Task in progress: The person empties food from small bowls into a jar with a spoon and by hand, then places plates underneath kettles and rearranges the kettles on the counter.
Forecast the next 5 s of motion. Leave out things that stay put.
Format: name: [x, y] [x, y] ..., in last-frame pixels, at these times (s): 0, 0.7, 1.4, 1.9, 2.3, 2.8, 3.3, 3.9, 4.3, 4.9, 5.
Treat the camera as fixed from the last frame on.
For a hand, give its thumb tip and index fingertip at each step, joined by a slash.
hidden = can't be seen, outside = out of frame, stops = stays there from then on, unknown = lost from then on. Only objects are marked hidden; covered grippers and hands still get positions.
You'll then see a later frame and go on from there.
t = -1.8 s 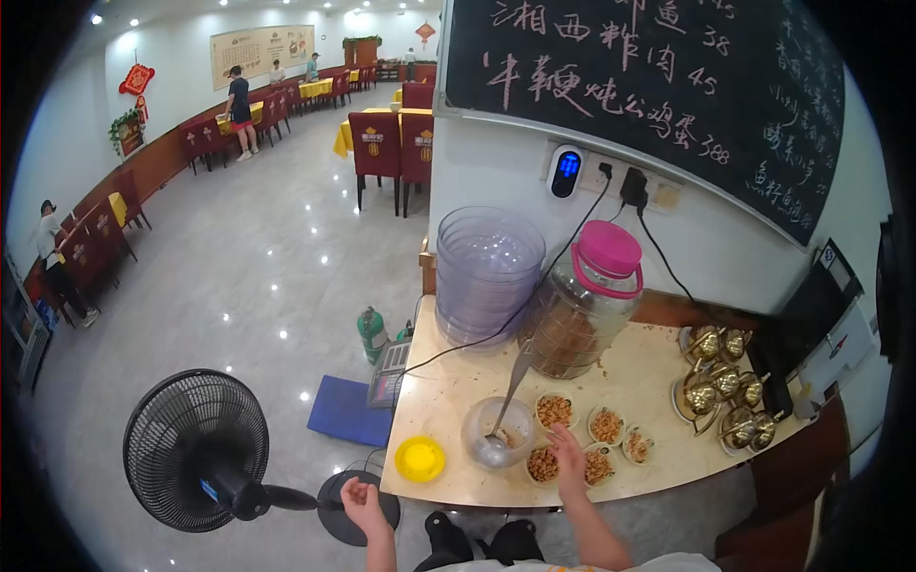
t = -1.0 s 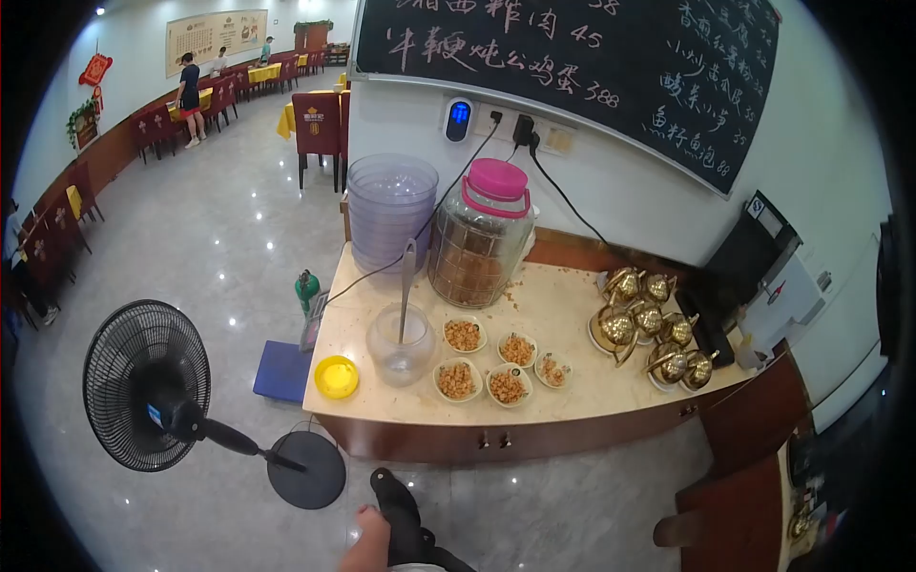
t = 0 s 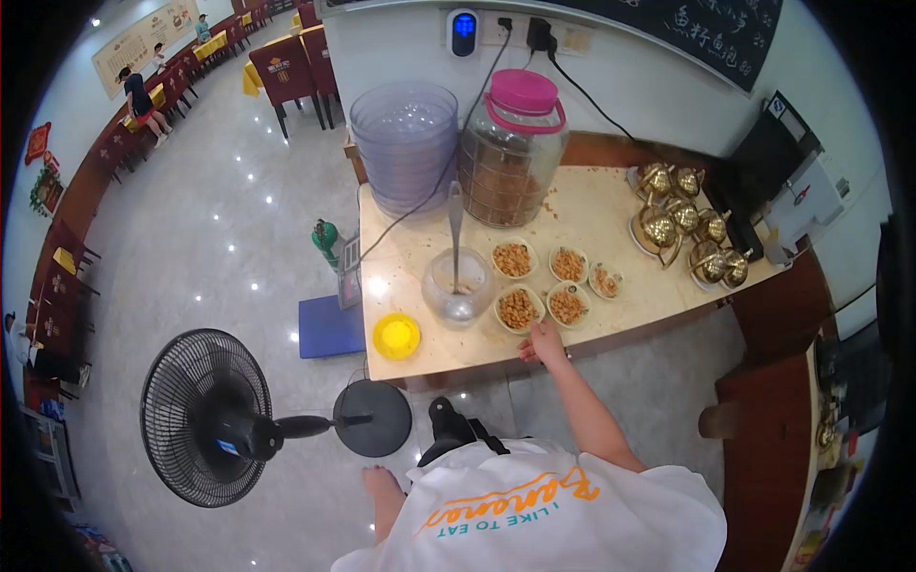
small pale green bowl: [518, 309] [532, 292] [492, 246] [481, 240] [475, 238] [462, 242] [461, 240] [516, 313] stops
small pale green bowl: [567, 305] [567, 305] [567, 305] [567, 305] [567, 305] [567, 305] [567, 305] [567, 305] [567, 305] [575, 291] [565, 267]
left hand: [375, 467]/[372, 468] [354, 335]/[363, 339] stops
right hand: [531, 323]/[536, 318] [545, 309]/[552, 296] [517, 262]/[525, 238] [504, 253]/[508, 228] [501, 252]/[502, 222] [493, 254]/[484, 222] [506, 259]/[484, 238] [536, 320]/[539, 308] [556, 330]/[554, 335] [585, 311]/[591, 305] [582, 288]/[586, 280]

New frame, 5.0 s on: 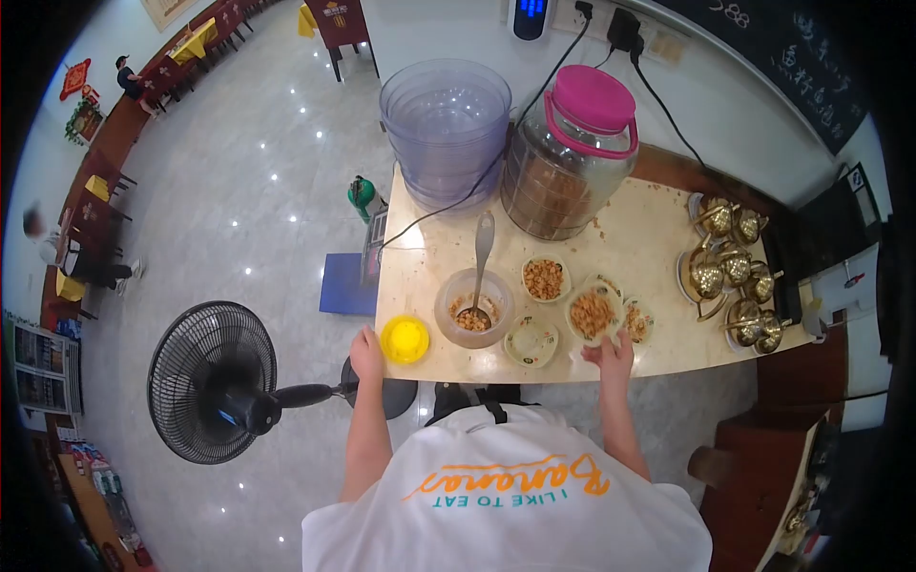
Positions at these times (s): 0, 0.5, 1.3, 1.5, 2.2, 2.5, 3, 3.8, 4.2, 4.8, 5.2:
small pale green bowl: [594, 313] [510, 285] [473, 294] [510, 298] [591, 344] stops
small pale green bowl: [601, 285] [601, 285] [601, 285] [601, 285] [601, 285] [600, 296] [596, 278] [492, 283] [490, 304] [589, 352] [585, 342]
right hand: [606, 336]/[614, 326] [540, 294]/[544, 271] [517, 305]/[505, 276] [553, 298]/[550, 272] [607, 340]/[605, 343] [607, 314]/[601, 323] [607, 300]/[599, 310] [524, 292]/[530, 297] [530, 308]/[531, 296] [611, 346]/[613, 350] [600, 340]/[601, 334]

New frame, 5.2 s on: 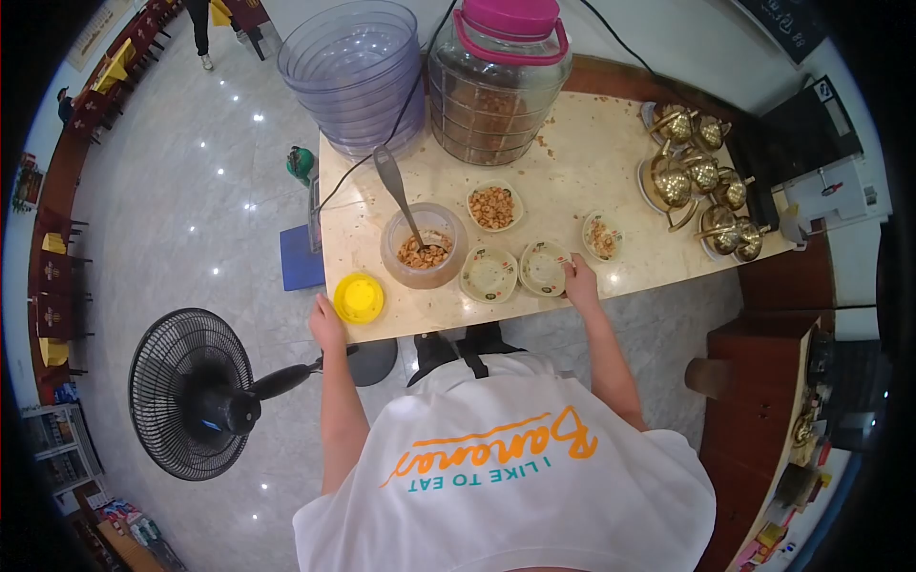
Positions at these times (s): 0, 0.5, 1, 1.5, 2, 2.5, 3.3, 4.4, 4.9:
small pale green bowl: [545, 267] [490, 274] [473, 279] [473, 279] [473, 279] [473, 279] [473, 279] hidden hidden
small pale green bowl: [494, 206] [494, 206] [494, 207] [445, 197] [438, 202] [427, 211] [460, 223] [482, 281] [482, 281]
small pale green bowl: [601, 236] [601, 236] [601, 236] [601, 236] [601, 236] [601, 236] [601, 236] [594, 230] [456, 200]
right hand: [566, 263]/[567, 256] [515, 261]/[517, 249] [517, 211]/[516, 206] [487, 204]/[479, 186] [478, 214]/[477, 189] [466, 227]/[471, 192] [510, 229]/[502, 206] [605, 244]/[612, 237] [490, 221]/[498, 195]

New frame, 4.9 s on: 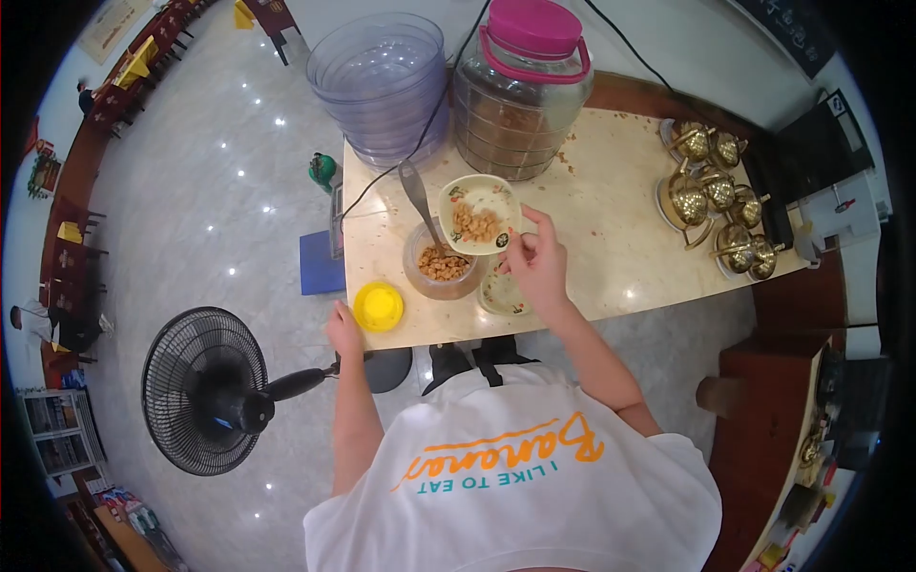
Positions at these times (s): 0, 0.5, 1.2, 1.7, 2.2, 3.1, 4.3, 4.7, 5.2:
small pale green bowl: [479, 214] [451, 228] [518, 284] [507, 287] stops
metal ladle: [425, 213] [425, 213] [425, 213] [425, 213] [466, 232] [526, 255] [508, 219] [475, 252] [464, 256]
yellow jar lid: [378, 306] [378, 306] [391, 309] [372, 318] [375, 328] [363, 295] [449, 246] stops
left hand: [340, 301]/[347, 311] [339, 302]/[347, 310] [369, 318]/[361, 313] [344, 326]/[349, 317] [347, 340]/[364, 316] [323, 302]/[357, 267] [460, 274]/[429, 232] [395, 333]/[370, 305] [435, 323]/[414, 281]
right hand: [512, 236]/[520, 211] [482, 259]/[471, 227] [547, 284]/[544, 263] [438, 235]/[448, 182] [457, 236]/[464, 239] [600, 244]/[582, 254] [590, 248]/[580, 253] [533, 266]/[519, 267] [522, 276]/[506, 274]

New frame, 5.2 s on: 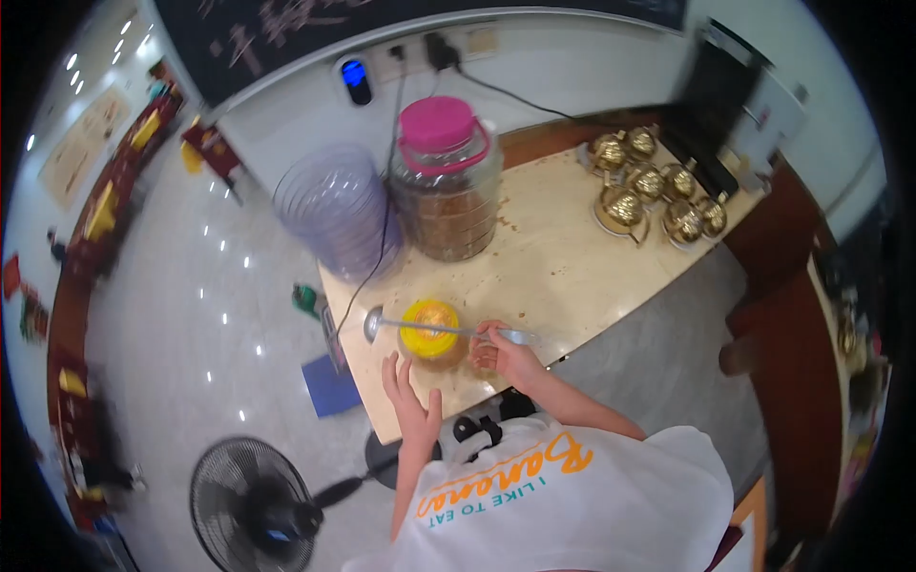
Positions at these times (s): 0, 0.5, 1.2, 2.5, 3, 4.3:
metal ladle: [444, 329] [451, 342] [564, 229] stops
left hand: [438, 388]/[410, 359] [461, 362]/[448, 328] [457, 387]/[433, 351] [729, 242]/[727, 219] [708, 229]/[705, 206] [708, 222]/[695, 196]
right hand: [494, 328]/[482, 332] [482, 362]/[469, 356] [590, 465]/[596, 457] [715, 331]/[715, 330] [721, 224]/[721, 189] [700, 227]/[690, 207]

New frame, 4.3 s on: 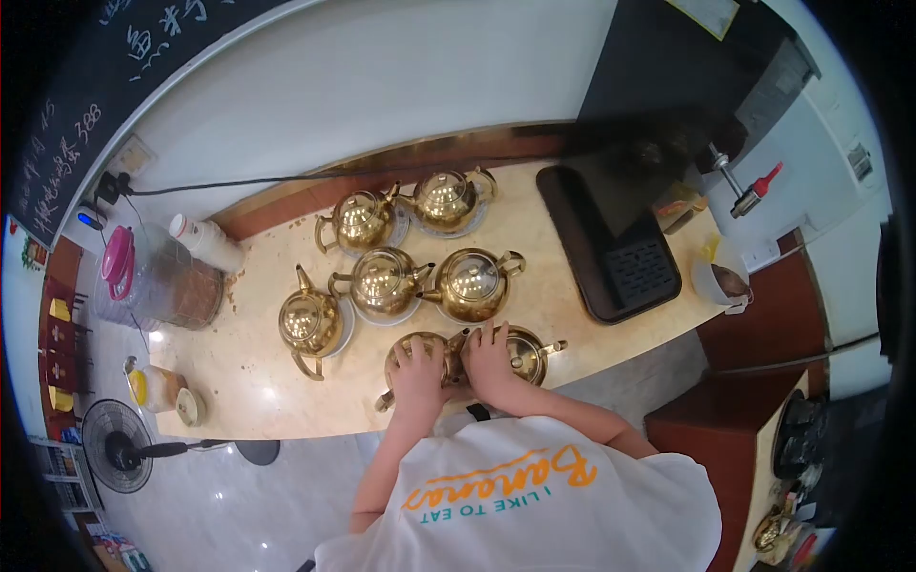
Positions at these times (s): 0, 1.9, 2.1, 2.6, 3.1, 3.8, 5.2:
gold kettle: [419, 366] hidden [336, 405] [326, 400] stops
gold kettle: [515, 357] [544, 346] stops
gold kettle: [311, 320] [311, 320] [311, 320] [311, 320] [305, 321] [244, 369] [252, 373]

